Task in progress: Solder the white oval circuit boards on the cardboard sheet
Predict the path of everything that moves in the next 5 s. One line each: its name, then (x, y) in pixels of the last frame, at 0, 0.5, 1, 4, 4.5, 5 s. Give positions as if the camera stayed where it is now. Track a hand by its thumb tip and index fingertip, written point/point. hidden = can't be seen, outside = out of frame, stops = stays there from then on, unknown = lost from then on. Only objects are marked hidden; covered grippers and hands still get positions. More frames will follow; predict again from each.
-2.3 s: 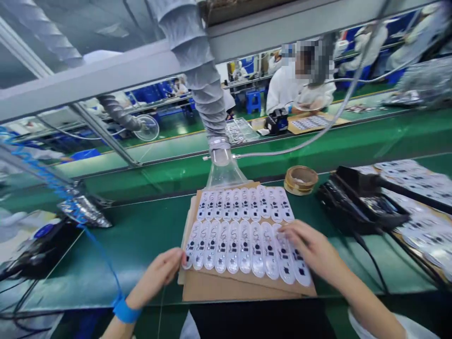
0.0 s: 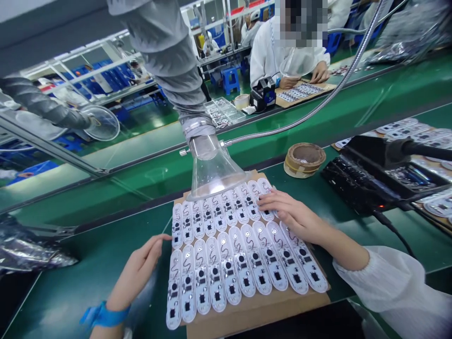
black soldering iron: (424, 150) (424, 150) (447, 159) (322, 205) stops
left hand: (163, 241)/(169, 239) (212, 233)/(219, 229) (231, 205)/(230, 207) (222, 205)/(222, 201) unknown
right hand: (276, 214)/(260, 212) (322, 188)/(308, 193) (439, 160)/(443, 153) (308, 192)/(306, 198) stops

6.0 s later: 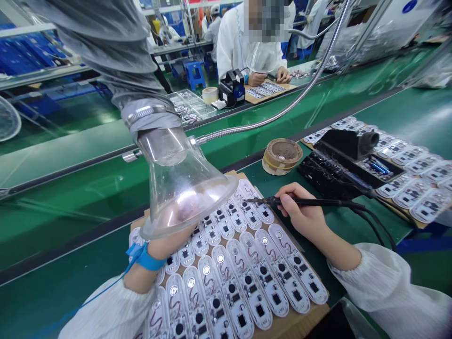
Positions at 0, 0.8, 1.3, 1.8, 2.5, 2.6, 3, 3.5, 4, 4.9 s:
black soldering iron: (291, 202) (302, 191) (288, 196) (286, 197) (276, 199) (276, 199) (279, 196) (271, 201) (272, 200) (264, 192)
left hand: (199, 207)/(199, 210) (199, 206)/(201, 202) (199, 207)/(199, 205) (200, 209)/(201, 202) (193, 209)/(194, 198) (193, 210)/(194, 199) (195, 210)/(193, 206) (195, 210)/(199, 200) (196, 212)/(202, 206) (170, 239)/(170, 242)
right hand: (281, 193)/(279, 198) (289, 181)/(287, 190) (275, 189)/(274, 196) (273, 189)/(273, 197) (264, 194)/(264, 199) (263, 194)/(262, 199) (266, 191)/(265, 195) (258, 199)/(258, 200) (259, 198)/(258, 198) (253, 188)/(251, 193)

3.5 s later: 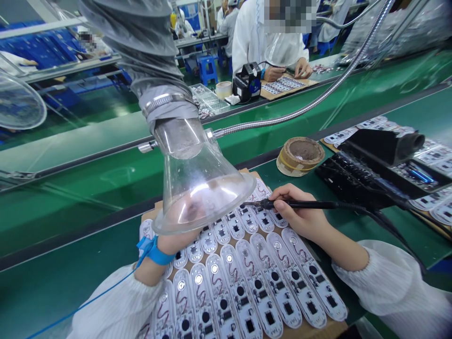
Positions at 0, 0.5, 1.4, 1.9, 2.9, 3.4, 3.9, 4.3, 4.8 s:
black soldering iron: (288, 204) (288, 204) (281, 195) (277, 202) (276, 203) (270, 208) (265, 209) (262, 211) (261, 210)
left hand: (205, 208)/(210, 198) (207, 210)/(212, 204) (180, 235)/(179, 238) (185, 221)/(184, 230) (187, 219)/(184, 230) (189, 219)/(185, 230) (183, 222)/(180, 231) (185, 221)/(179, 233) (182, 222)/(184, 223)
right hand: (273, 201)/(272, 202) (274, 201)/(273, 200) (270, 189)/(266, 195) (270, 194)/(266, 198) (266, 197)/(262, 200) (258, 204)/(257, 205) (255, 207)/(252, 206) (250, 211)/(249, 209) (249, 212)/(246, 208)

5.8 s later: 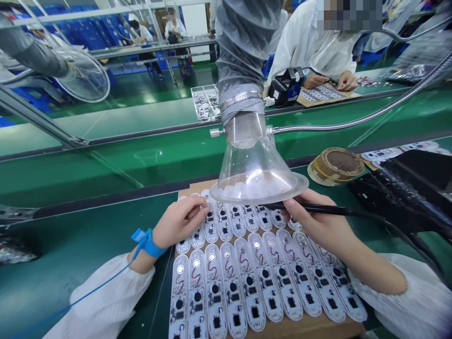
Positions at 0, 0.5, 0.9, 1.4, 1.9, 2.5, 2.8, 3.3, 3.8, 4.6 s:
black soldering iron: (297, 206) (285, 213) (283, 212) (282, 213) (280, 213) (281, 213) (280, 213) (276, 214) (307, 213) (259, 232)
thin silver solder wire: (211, 206) (216, 207) (216, 207) (217, 207) (218, 207) (218, 207) (216, 206) (218, 207) (219, 217) (177, 201)
left hand: (206, 209)/(206, 211) (211, 209)/(211, 214) (212, 209)/(213, 213) (212, 209)/(213, 213) (212, 209)/(214, 212) (212, 210)/(214, 213) (210, 208)/(211, 212) (213, 210)/(214, 212) (213, 222)/(215, 224) (172, 205)/(174, 209)
right hand: (284, 199)/(281, 205) (277, 205)/(274, 211) (275, 207)/(274, 214) (273, 208)/(268, 210) (273, 208)/(269, 212) (270, 209)/(268, 211) (271, 208)/(267, 211) (266, 211)/(262, 212) (294, 214)/(281, 210) (250, 230)/(240, 231)

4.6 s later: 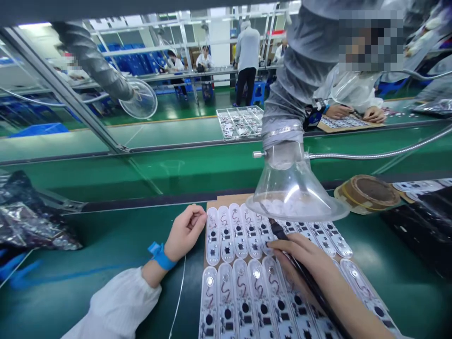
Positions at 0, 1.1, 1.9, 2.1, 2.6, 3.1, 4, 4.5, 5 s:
black soldering iron: (291, 254) (302, 250) (299, 250) (296, 251) (293, 252) (289, 250) (280, 247) (276, 247) (280, 247)
thin silver solder wire: (208, 213) (203, 215) (202, 214) (202, 214) (204, 214) (196, 211) (199, 214) stops
left hand: (204, 217)/(204, 221) (198, 214)/(197, 217) (197, 213)/(195, 215) (197, 213)/(195, 216) (199, 213)/(197, 217) (190, 210)/(189, 212) (193, 212)/(191, 216) stops
right hand: (282, 251)/(270, 251) (288, 241)/(289, 239) (289, 241)/(289, 240) (283, 244)/(284, 240) (281, 245)/(279, 240) (278, 239)/(278, 238) (270, 239)/(270, 236) (265, 239)/(265, 236) (270, 238)/(269, 236)

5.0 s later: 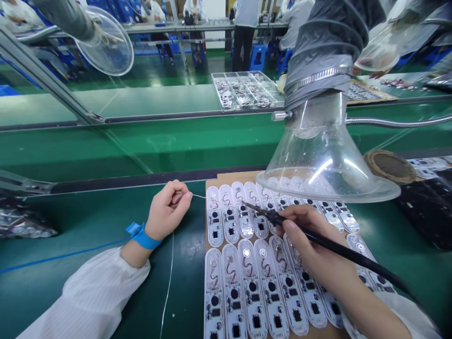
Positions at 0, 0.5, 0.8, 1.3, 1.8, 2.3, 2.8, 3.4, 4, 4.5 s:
black soldering iron: (295, 228) (279, 231) (278, 230) (275, 230) (272, 231) (269, 234) (260, 232) (256, 230) (255, 230) (293, 244)
thin silver solder wire: (196, 195) (191, 195) (193, 196) (190, 195) (193, 197) (183, 195) (185, 198) (181, 197) (182, 198) (172, 187)
left hand: (188, 193)/(186, 197) (183, 193)/(181, 198) (185, 194)/(184, 199) (183, 193)/(180, 197) (185, 194)/(185, 198) (175, 192)/(173, 197) (178, 196)/(177, 200) (173, 195)/(171, 198) (176, 196)/(175, 199) (163, 186)/(165, 188)
right hand: (283, 219)/(282, 217) (268, 222)/(268, 220) (266, 222)/(265, 220) (263, 223)/(263, 220) (259, 225)/(257, 220) (259, 225)/(259, 223) (249, 225)/(249, 222) (245, 226)/(246, 222) (244, 225)/(244, 221) (279, 232)/(276, 229)

